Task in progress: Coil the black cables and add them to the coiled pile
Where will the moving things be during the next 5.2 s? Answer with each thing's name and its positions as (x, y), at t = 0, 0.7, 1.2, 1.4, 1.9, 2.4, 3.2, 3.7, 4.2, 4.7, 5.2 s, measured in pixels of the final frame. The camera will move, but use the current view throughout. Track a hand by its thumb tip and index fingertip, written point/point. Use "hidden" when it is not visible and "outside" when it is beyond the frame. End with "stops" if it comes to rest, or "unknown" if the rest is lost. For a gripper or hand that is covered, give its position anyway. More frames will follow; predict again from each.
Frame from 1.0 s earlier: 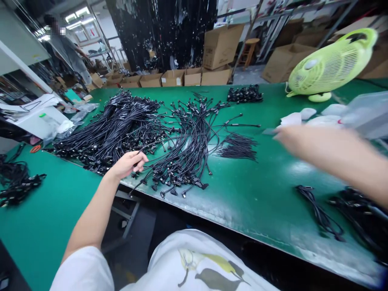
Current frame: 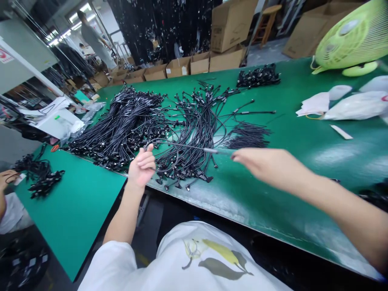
black cable: (182, 145) (183, 180) (199, 169) (199, 179) (202, 182) (211, 186) (215, 194) (216, 179) (211, 174) (205, 179) (209, 174)
black twist tie: hidden hidden hidden hidden hidden hidden hidden hidden hidden (269, 152) (208, 182)
left hand: (147, 148)/(154, 146) (175, 156)/(184, 154) (194, 178)/(196, 182) (190, 170)/(196, 184) (203, 192)/(200, 205) (210, 183)/(215, 194) (215, 192)/(210, 200) (215, 180)/(213, 190) (212, 175)/(208, 183) (207, 180)/(206, 188) (209, 179)/(212, 175)
right hand: (235, 164)/(233, 167) (203, 192)/(212, 198) (196, 169)/(201, 166) (200, 161)/(201, 167) (205, 162)/(196, 168) (218, 153)/(208, 167) (215, 198)/(221, 196) (237, 159)/(235, 161) (269, 149)/(271, 151) (274, 150)/(271, 151) (212, 186)/(210, 188)

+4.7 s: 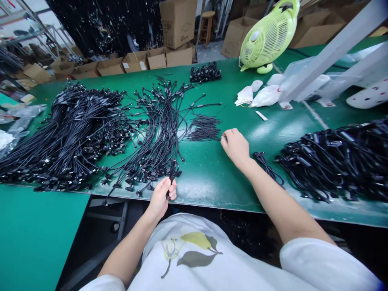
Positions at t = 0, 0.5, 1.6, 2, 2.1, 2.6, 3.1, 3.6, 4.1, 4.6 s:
black cable: (172, 178) (173, 174) (165, 180) (173, 169) (164, 176) (173, 177) (194, 168) (210, 171) (283, 156) hidden
black twist tie: (219, 140) (176, 179) (177, 170) (177, 167) (177, 168) (174, 174) (189, 173) hidden hidden hidden
left hand: (173, 178)/(175, 185) (176, 177)/(178, 171) (171, 174)/(175, 165) (167, 170)/(179, 183) (160, 166)/(178, 179) (176, 177)/(177, 167) (192, 174)/(192, 166) (202, 177)/(203, 172) (196, 186)/(199, 184) (120, 164)/(122, 163)
right hand: (222, 138)/(221, 139) (180, 183)/(178, 184) (172, 173)/(175, 176) (177, 166)/(180, 173) (175, 172)/(178, 179) (176, 174)/(180, 181) (197, 172)/(199, 168) (204, 171)/(200, 162) (263, 155)/(269, 144) (224, 159)/(218, 151)

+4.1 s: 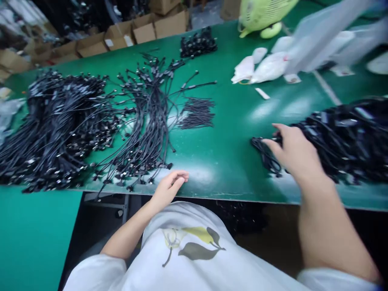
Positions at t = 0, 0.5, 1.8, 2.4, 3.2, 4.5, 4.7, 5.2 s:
black cable: (278, 141) hidden hidden hidden (268, 156) stops
black cable: hidden hidden (123, 175) (119, 146) (124, 167) (162, 183) (164, 187) (163, 168)
left hand: (183, 179)/(188, 176) (107, 161)/(110, 159) (87, 182)/(102, 181) (71, 175)/(75, 165) (97, 169)/(104, 158) (163, 185)/(172, 189) (164, 179)/(174, 189) (162, 177)/(164, 185)
right hand: (258, 140)/(265, 126) (214, 147)/(208, 139) unknown

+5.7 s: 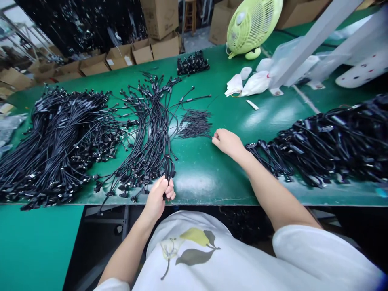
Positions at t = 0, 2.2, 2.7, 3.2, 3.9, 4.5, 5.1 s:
black cable: (168, 175) (167, 171) (173, 176) (173, 181) (174, 178) (158, 170) (163, 173)
black twist tie: (210, 137) hidden (171, 181) (173, 186) (174, 179) (159, 171) (163, 172)
right hand: (215, 138)/(215, 139) (172, 173)/(178, 177) (175, 179)/(177, 183) (177, 178)/(179, 182) (173, 170)/(171, 160) (172, 190)/(169, 170) (173, 185)/(171, 167)

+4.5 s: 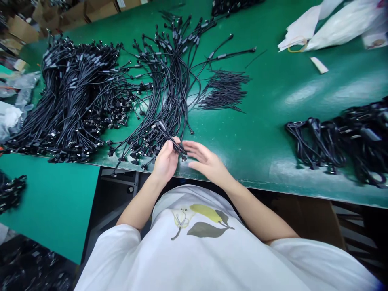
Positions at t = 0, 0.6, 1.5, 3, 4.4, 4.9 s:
black cable: (172, 141) (177, 144) (178, 142) (346, 138) hidden hidden
black cable: hidden hidden hidden hidden (156, 132) (90, 64)
left hand: (173, 140)/(181, 144) (163, 129)/(172, 126) (164, 121)/(172, 124) (176, 158)/(178, 146) (133, 162)/(139, 161) (93, 161)/(102, 168)
right hand: (185, 163)/(183, 142) (188, 158)/(187, 139) (179, 150)/(189, 145) (320, 141)/(346, 130) (158, 116)/(156, 110) outside/(122, 12)

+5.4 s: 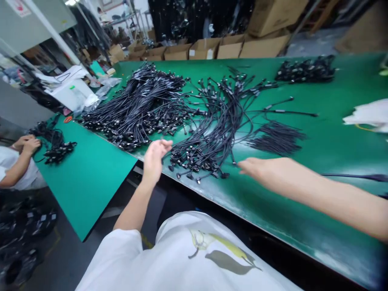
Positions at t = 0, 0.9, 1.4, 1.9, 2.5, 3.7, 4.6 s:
black cable: (209, 155) (213, 128) (230, 157) (225, 181) (224, 181) (244, 200) (227, 173)
left hand: (158, 144)/(164, 151) (176, 137)/(181, 139) (223, 162)/(224, 169) (213, 157)/(219, 174) (232, 192)/(224, 197) (246, 186)/(252, 205) (227, 159)/(231, 172)

